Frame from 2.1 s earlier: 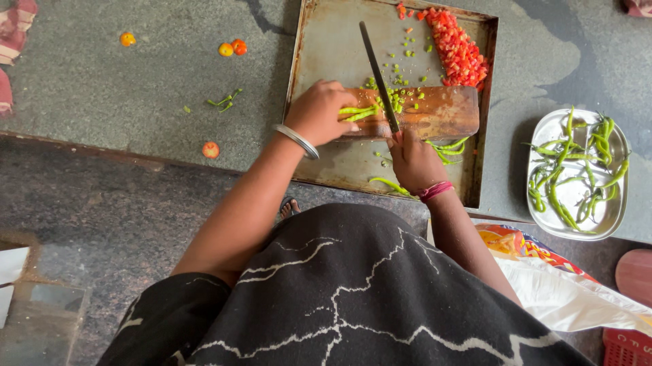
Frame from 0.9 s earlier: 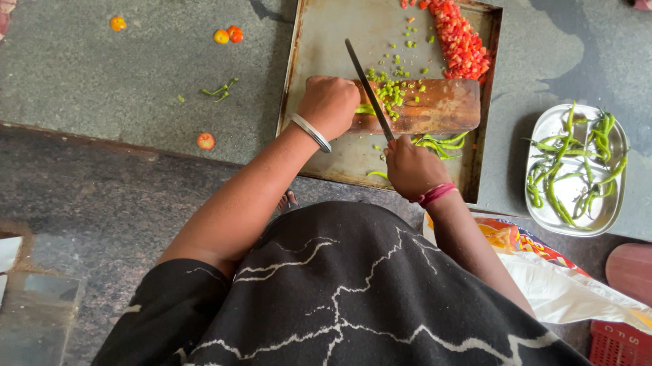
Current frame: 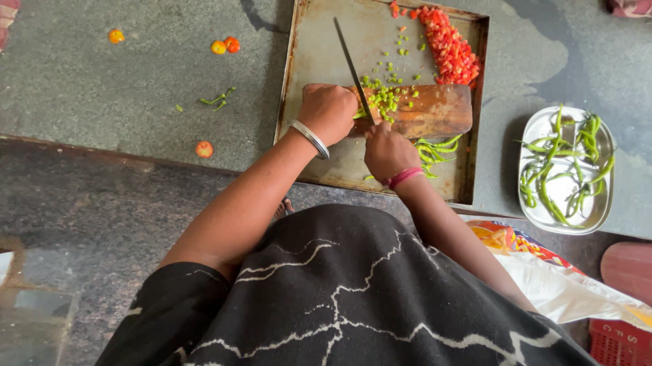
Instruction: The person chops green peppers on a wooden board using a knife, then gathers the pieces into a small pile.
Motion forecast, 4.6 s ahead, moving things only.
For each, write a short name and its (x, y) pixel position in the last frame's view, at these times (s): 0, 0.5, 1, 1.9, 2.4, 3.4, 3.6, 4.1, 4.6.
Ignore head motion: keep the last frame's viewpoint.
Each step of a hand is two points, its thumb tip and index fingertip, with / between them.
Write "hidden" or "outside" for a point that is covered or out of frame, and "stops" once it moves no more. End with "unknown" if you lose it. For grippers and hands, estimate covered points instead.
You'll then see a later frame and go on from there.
right hand: (372, 132)/(386, 134) (372, 138)/(386, 141) (376, 128)/(389, 127) (373, 129)/(385, 129) (372, 121)/(387, 125) (371, 145)/(386, 148) (372, 126)/(384, 128) (367, 131)/(380, 133) (369, 143)/(383, 147)

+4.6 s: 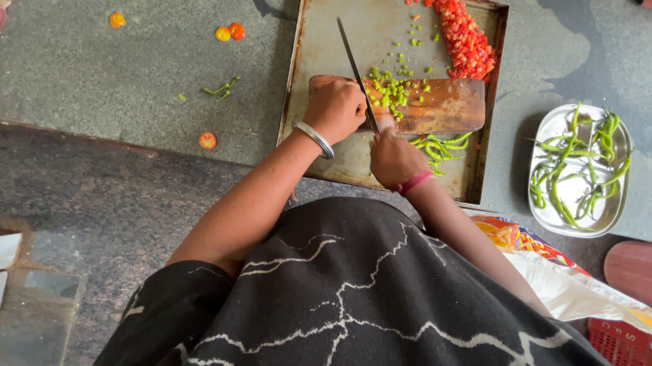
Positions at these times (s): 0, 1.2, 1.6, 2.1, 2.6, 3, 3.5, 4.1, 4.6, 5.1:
long kitchen knife: (360, 80) (373, 89) (374, 87) (371, 84) (367, 86) (364, 80) (368, 89) (366, 79) (364, 75) (359, 80)
right hand: (374, 140)/(388, 145) (382, 147)/(393, 155) (395, 155)/(403, 157) (390, 150)/(398, 152) (380, 139)/(392, 158) (381, 129)/(390, 144) (382, 150)/(391, 151) (374, 139)/(383, 146) (376, 135)/(385, 139) (374, 130)/(385, 140)

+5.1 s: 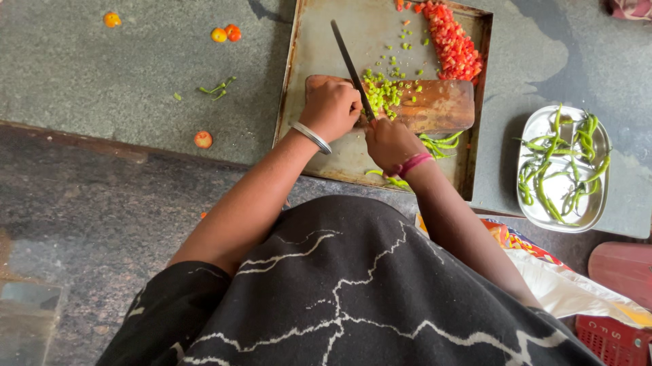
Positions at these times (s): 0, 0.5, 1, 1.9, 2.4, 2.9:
right hand: (370, 126)/(380, 137) (370, 131)/(379, 135) (378, 141)/(389, 153) (367, 142)/(378, 142) (378, 136)/(387, 148) (371, 129)/(385, 129)

